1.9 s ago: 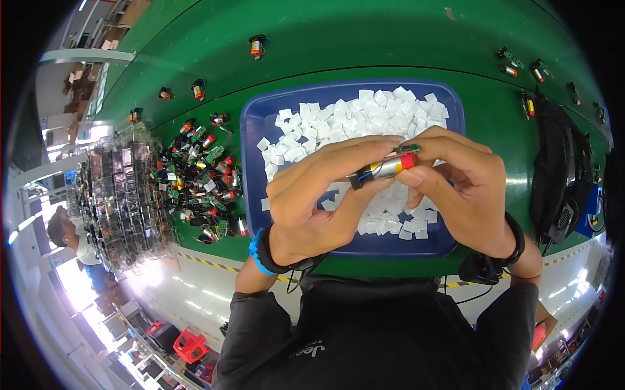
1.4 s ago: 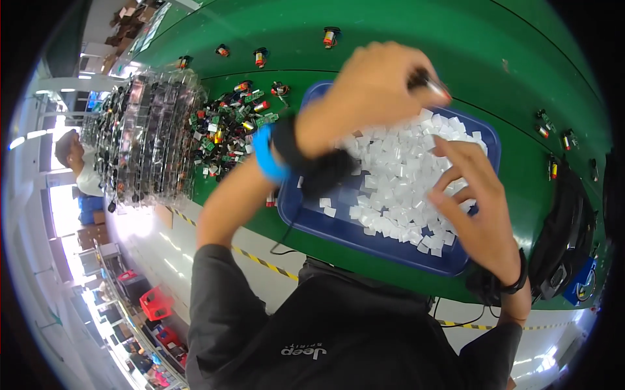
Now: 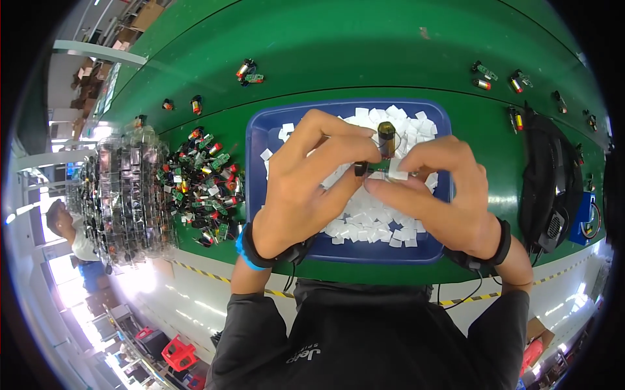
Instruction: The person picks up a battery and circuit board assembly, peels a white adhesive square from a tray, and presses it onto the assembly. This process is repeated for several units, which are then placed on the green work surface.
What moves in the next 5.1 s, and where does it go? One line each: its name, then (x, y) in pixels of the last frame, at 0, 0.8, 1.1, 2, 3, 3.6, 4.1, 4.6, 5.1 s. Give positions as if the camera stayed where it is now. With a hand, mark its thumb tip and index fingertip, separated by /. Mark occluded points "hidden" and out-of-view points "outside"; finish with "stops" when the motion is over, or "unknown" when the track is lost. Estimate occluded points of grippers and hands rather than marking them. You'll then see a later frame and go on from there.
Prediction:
battery and circuit board assembly: (381, 156) (375, 148) (379, 147) (393, 171) (396, 186) (391, 160) (383, 158) stops
left hand: (356, 164)/(374, 149) (365, 166)/(373, 143) (365, 162)/(369, 137) (372, 172)/(383, 157) (380, 193)/(393, 164) (373, 168)/(374, 137) (365, 153)/(373, 130) (368, 175)/(385, 145) (364, 170)/(379, 141)
right hand: (394, 186)/(383, 182) (412, 166)/(408, 159) (409, 164)/(420, 147) (419, 145)/(411, 139) (410, 178)/(408, 164) (411, 169)/(413, 158) (394, 189)/(391, 178) (412, 182)/(406, 168) (412, 169)/(405, 170)

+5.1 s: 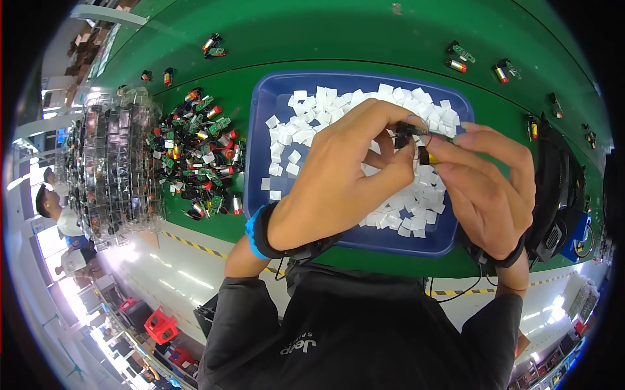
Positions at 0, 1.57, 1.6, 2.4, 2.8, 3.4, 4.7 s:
battery and circuit board assembly: (416, 143) (443, 152) (446, 153) (457, 162) (437, 145) (462, 116) (351, 34)
battery and circuit board assembly: (458, 58) (458, 58) (458, 58) (458, 58) (458, 58) (458, 58) (394, 151)
left hand: (396, 154)/(416, 125) (425, 190)/(419, 123) (424, 190)/(418, 123) (409, 167)/(431, 132) (425, 165)/(417, 130) (415, 98)/(438, 117) (385, 166)/(392, 143)
right hand: (448, 161)/(450, 163) (438, 196)/(456, 159) (441, 192)/(457, 153) (447, 168)/(444, 168) (436, 182)/(456, 167) (440, 168)/(464, 155) (424, 177)/(432, 155)

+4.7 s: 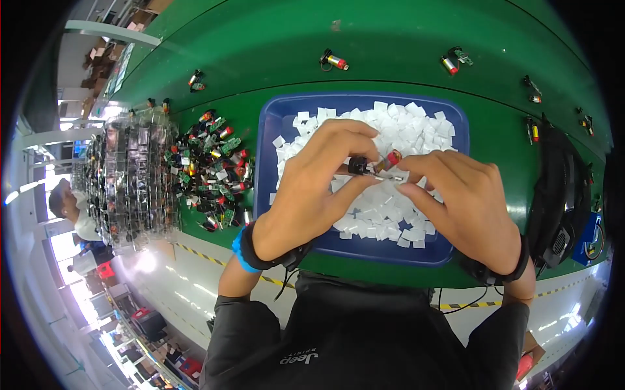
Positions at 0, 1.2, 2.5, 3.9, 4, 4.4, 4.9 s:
battery and circuit board assembly: (377, 166) (378, 127) (390, 163) (409, 154) (408, 153) (365, 66) (353, 60)
battery and circuit board assembly: (454, 61) (454, 61) (454, 61) (454, 61) (454, 61) (454, 61) (397, 56)
left hand: (374, 180)/(376, 159) (365, 134)/(368, 130) (386, 187)/(401, 152) (389, 159)/(399, 132) (388, 159)/(400, 133) (374, 76)/(363, 59) (396, 50)/(394, 32)
right hand: (411, 189)/(416, 168) (427, 158)/(432, 138) (423, 189)/(417, 164) (421, 160)/(414, 155) (420, 160)/(415, 157) (414, 188)/(421, 152) (412, 200)/(413, 153)

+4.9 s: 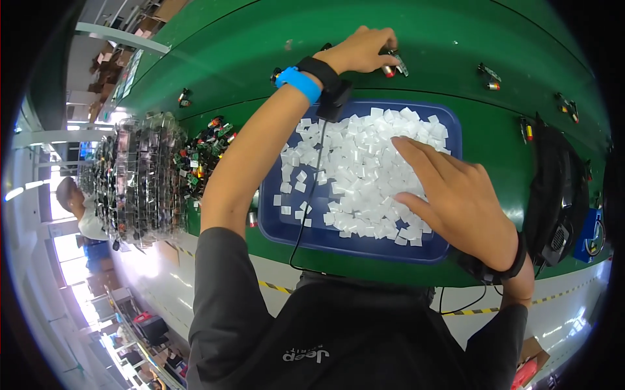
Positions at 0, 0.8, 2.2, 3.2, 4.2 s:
battery and circuit board assembly: (320, 67) (272, 64) stops
battery and circuit board assembly: (393, 63) (381, 151) (395, 156) (380, 168) (393, 153)
left hand: (392, 58)/(391, 41) (361, 172)/(376, 170) (377, 164)/(379, 154) (383, 182)/(391, 154) (387, 168)/(389, 136)
right hand: (407, 195)/(405, 151) (399, 173)/(399, 157) (405, 168)/(404, 139) (413, 181)/(409, 166) (409, 171)/(409, 156)

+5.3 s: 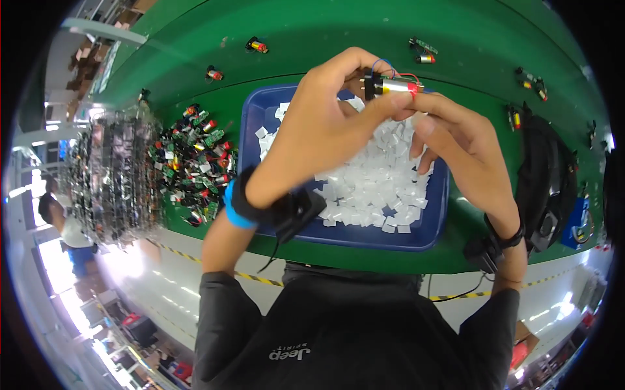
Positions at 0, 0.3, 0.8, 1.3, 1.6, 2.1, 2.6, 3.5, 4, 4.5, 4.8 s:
battery and circuit board assembly: (393, 86) (323, 48) (247, 57) stops
battery and circuit board assembly: (423, 52) (423, 52) (388, 102) (368, 167) (360, 163) (355, 154) (351, 167) (340, 170) (346, 163) (322, 142) (325, 163)
left hand: (404, 98)/(394, 78) (343, 49)/(325, 40) (337, 144)/(334, 105) (340, 192)/(353, 175) (336, 178)/(354, 170) (339, 182)/(346, 165) (332, 169)/(338, 163) (336, 182)/(353, 160) (343, 184)/(353, 152) (322, 164)/(321, 127) (324, 181)/(319, 139)
right hand: (412, 124)/(395, 103) (430, 38)/(433, 35) (416, 117)/(409, 106) (399, 199)/(384, 174) (387, 198)/(367, 184) (392, 167)/(390, 149) (363, 182)/(358, 147) (357, 193)/(353, 168) (388, 182)/(360, 151) (363, 172)/(372, 133) (342, 192)/(354, 155)

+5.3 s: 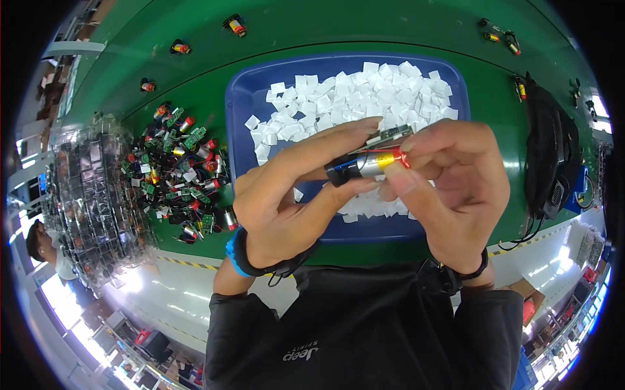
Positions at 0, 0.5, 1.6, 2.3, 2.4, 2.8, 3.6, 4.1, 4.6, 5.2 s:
battery and circuit board assembly: (369, 160) (367, 151) (364, 146) (370, 146) (368, 146) (360, 153) (401, 179) (236, 31) (236, 31) hidden
battery and circuit board assembly: hidden hidden hidden hidden hidden hidden hidden hidden (193, 141) (279, 152)
left hand: (368, 187)/(353, 132) (348, 162)/(354, 126) (351, 166)/(346, 122) (349, 158)/(360, 124) (350, 157)/(359, 124) (364, 163)/(358, 126) (411, 174)/(403, 149) (234, 41)/(223, 28) (193, 152)/(192, 134) (246, 171)/(262, 151)
right hand: (391, 181)/(416, 138) (394, 163)/(403, 126) (397, 157)/(402, 118) (396, 151)/(402, 122) (396, 150)/(402, 118) (387, 159)/(386, 102) (408, 185)/(422, 162) (435, 177)/(446, 144) (418, 185)/(419, 157) (399, 223)/(404, 194)

